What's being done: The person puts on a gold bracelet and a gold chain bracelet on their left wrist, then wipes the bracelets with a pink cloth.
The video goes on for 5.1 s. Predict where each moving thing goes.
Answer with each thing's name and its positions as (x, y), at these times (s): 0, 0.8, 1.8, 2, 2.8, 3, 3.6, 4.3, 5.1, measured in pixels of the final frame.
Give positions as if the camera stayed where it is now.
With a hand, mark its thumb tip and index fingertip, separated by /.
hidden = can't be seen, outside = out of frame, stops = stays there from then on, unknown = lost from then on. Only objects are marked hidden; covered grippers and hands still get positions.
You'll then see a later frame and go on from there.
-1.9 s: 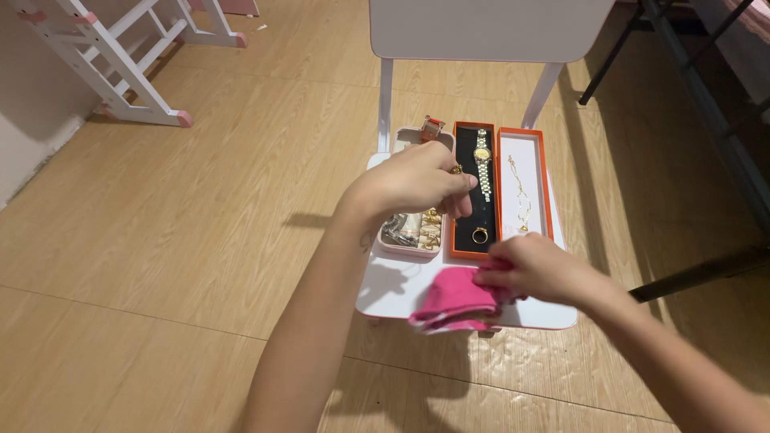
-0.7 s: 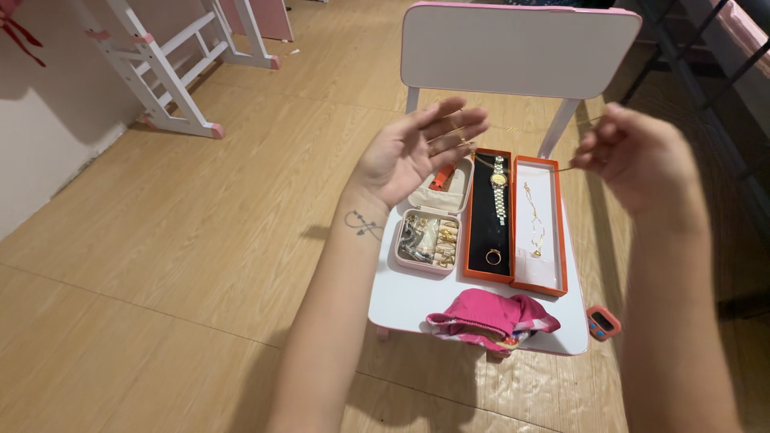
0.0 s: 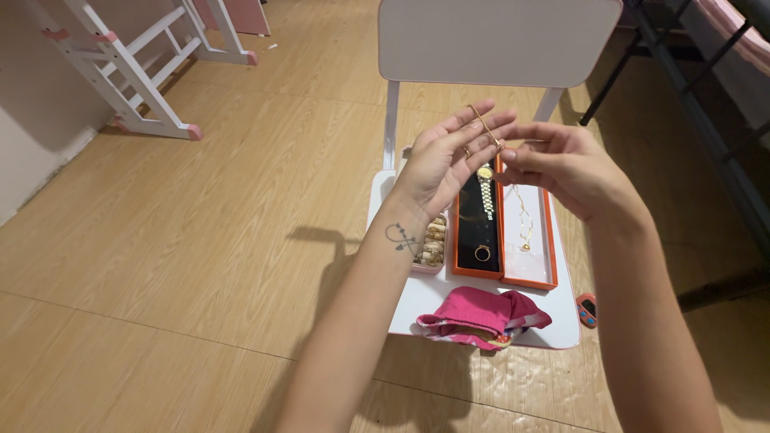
gold chain bracelet: (494, 141) (511, 228) (507, 226) (520, 210) (516, 190) (508, 222) (519, 205) (530, 263) (411, 212)
left hand: (474, 122)/(491, 103) (493, 148)/(498, 161) (500, 152)/(494, 152) (505, 149)/(500, 145) (502, 151)/(498, 152) (493, 146)/(491, 148) (505, 172)/(498, 174) (583, 392)/(602, 392) (560, 114)/(559, 75)
right hand: (515, 152)/(505, 138) (518, 148)/(510, 149) (517, 149)/(513, 146) (519, 149)/(517, 149) (517, 154)/(514, 153) (512, 157)/(511, 157) (534, 158)/(521, 156) (544, 187)/(527, 188) (451, 189)/(442, 193)

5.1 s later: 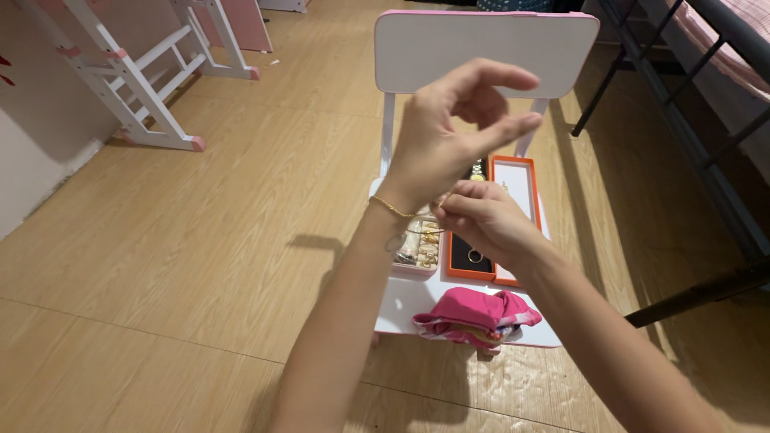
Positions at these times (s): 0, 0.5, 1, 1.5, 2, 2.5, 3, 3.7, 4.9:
gold chain bracelet: (403, 214) (388, 216) (393, 210) (353, 235) (352, 227) (380, 268) (398, 255) (406, 256) (437, 252)
left hand: (535, 118)/(533, 82) (480, 77)/(482, 68) (434, 82)/(432, 96) (361, 50)/(390, 49) (373, 54)/(403, 48) (499, 75)/(548, 79) (483, 158)/(477, 159) (455, 194)/(456, 193) (491, 209)/(492, 205)
right hand: (441, 191)/(433, 196) (471, 196)/(456, 195) (467, 270)/(453, 271) (435, 328)/(425, 334) (455, 273)/(445, 269) (456, 213)/(456, 212) (479, 248)/(471, 249) (425, 296)/(419, 301) (465, 260)/(454, 261)

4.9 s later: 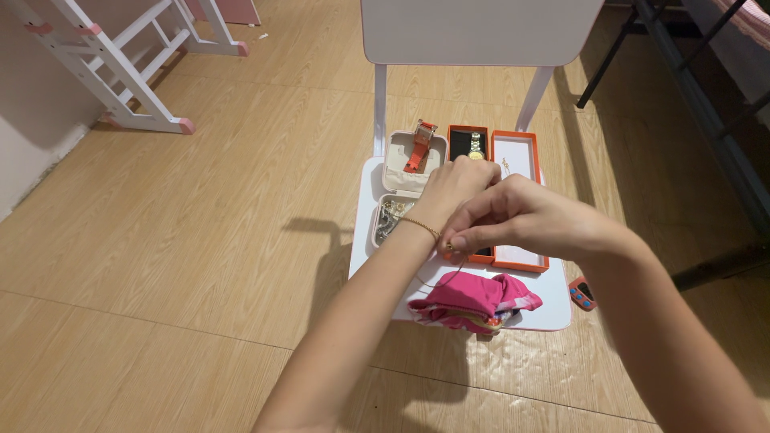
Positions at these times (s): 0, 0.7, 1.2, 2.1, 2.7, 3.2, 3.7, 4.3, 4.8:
gold chain bracelet: (431, 236) (433, 238) (502, 301) (458, 296) (374, 226) (456, 292) (426, 229) (422, 192) (440, 183)
left hand: (490, 189)/(491, 184) (491, 187)/(489, 188) (549, 278)/(556, 273) (624, 307)/(607, 291) (455, 137)/(448, 152) (550, 319)/(521, 313) (559, 128)/(573, 138) (483, 160)/(485, 168) (511, 102)/(520, 107)
right hand: (460, 244)/(449, 245) (575, 219)/(549, 222) (637, 85)/(600, 88) (460, 187)/(443, 192) (454, 206)/(438, 203) (464, 226)/(451, 230) (440, 223)/(430, 222) (378, 232)/(350, 224) (457, 210)/(451, 199)

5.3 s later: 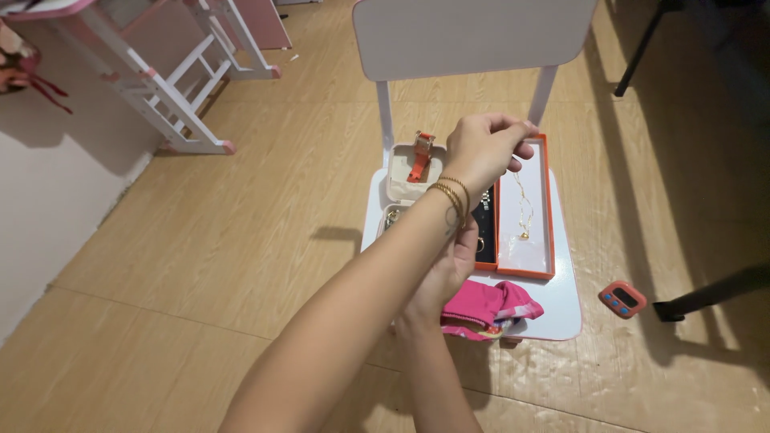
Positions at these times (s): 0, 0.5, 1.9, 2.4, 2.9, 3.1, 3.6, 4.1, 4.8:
gold chain bracelet: (454, 197) (433, 196) (395, 217) (419, 227) (405, 229) (398, 229) (392, 233) (382, 239) (370, 242)
left hand: (529, 128)/(532, 137) (499, 109)/(512, 113) (464, 171)/(467, 178) (493, 189)/(493, 199) (482, 185)/(488, 192) (481, 180)/(489, 189) (471, 188)/(476, 195) (463, 188)/(470, 196) (451, 188)/(455, 196)
right hand: (447, 219)/(448, 210) (455, 230)/(448, 223) (420, 236)/(394, 224) (429, 265)/(416, 232) (424, 262)/(418, 252) (421, 266)/(416, 254) (403, 266)/(403, 259) (390, 277)/(390, 268) (370, 285)/(376, 275)

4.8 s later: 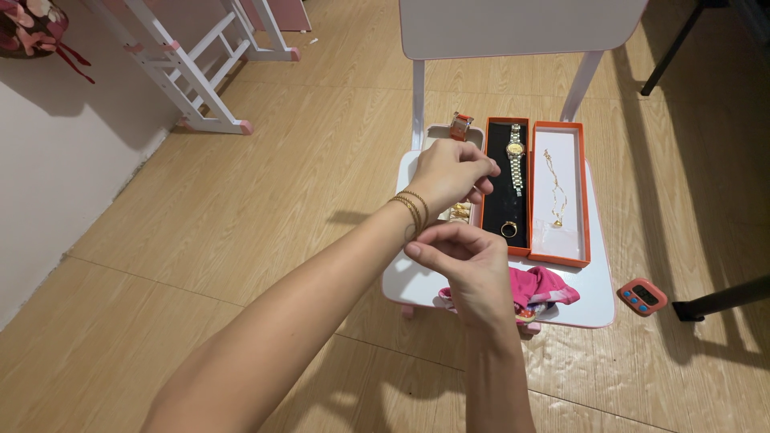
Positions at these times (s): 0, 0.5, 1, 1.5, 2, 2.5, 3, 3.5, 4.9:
gold chain bracelet: (413, 209) (417, 231) (406, 251) (389, 253) (386, 224) (419, 203) (405, 211) (413, 221) (448, 257)
left hand: (490, 163)/(492, 172) (523, 179)/(526, 186) (548, 185)/(561, 197) (530, 151)/(562, 165) (485, 143)/(498, 150) (490, 121)/(488, 126) (454, 148)/(456, 143) (486, 185)/(481, 179) (545, 276)/(547, 261)
right hand: (412, 250)/(417, 242) (424, 266)/(428, 250) (428, 268)/(445, 256) (425, 273)/(443, 256) (409, 242)/(411, 233) (428, 217)/(425, 211) (442, 223)/(441, 209) (439, 253)/(430, 205) (463, 307)/(414, 230)

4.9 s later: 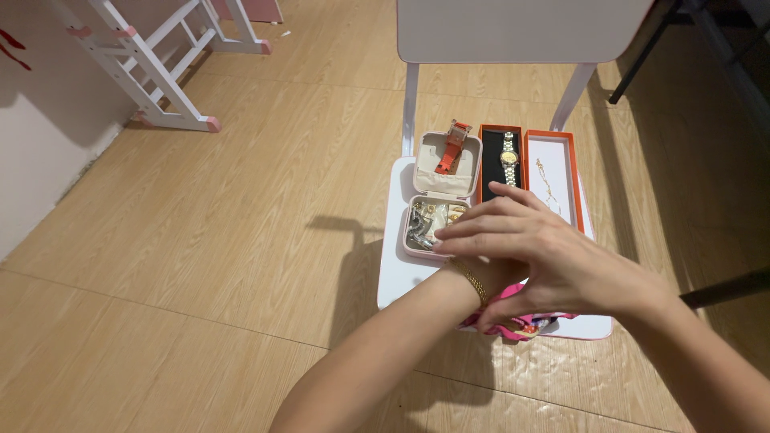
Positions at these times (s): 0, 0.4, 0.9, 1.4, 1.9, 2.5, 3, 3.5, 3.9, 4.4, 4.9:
gold chain bracelet: (473, 284) (479, 290) (480, 297) (481, 293) (452, 248) (482, 166) (508, 159) (495, 154) (497, 156) (480, 160) (488, 147)
left hand: (550, 294)/(549, 277) (550, 302)/(549, 287) (564, 303)/(561, 289) (540, 295)/(536, 284) (522, 235)/(515, 229) (571, 153)/(565, 158) (624, 139)/(621, 145) (618, 105)/(620, 113) (609, 99)/(611, 110) (614, 75)/(626, 78) (624, 54)/(639, 56)
right hand: (488, 337)/(436, 256) (488, 337)/(436, 263) (485, 328)/(448, 270) (489, 353)/(436, 267) (507, 280)/(495, 223) (480, 215)/(462, 185) (496, 188)/(488, 178) (504, 194)/(495, 181) (511, 199)/(515, 181) (504, 203)/(513, 188) (511, 179)/(515, 161)

